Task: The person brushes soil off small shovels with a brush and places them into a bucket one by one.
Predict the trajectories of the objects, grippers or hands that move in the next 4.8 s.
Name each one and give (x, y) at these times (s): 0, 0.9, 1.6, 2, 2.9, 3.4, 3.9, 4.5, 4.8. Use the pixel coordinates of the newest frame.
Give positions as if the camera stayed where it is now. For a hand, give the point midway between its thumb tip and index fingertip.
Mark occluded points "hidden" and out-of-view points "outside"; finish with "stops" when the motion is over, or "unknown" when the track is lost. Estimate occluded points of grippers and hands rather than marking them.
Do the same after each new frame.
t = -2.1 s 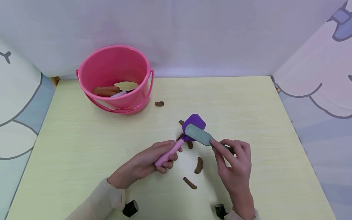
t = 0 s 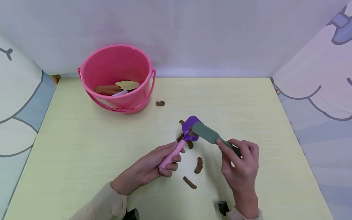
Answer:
right hand: (223, 146) (221, 149) (221, 149) (216, 148) (222, 143) (216, 149) (222, 143) (223, 144) (218, 146)

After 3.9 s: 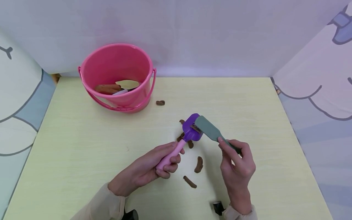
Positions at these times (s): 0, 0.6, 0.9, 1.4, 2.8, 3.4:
purple toy shovel with pink handle: (183, 140) (183, 139) (183, 139) (182, 140) (173, 134) (140, 115)
gray-green brush: (217, 134) (217, 134) (211, 136) (218, 130) (225, 129) (211, 113)
left hand: (179, 150) (179, 150) (179, 149) (179, 150) (163, 147) (128, 124)
right hand: (223, 143) (224, 143) (218, 146) (224, 140) (230, 138) (217, 120)

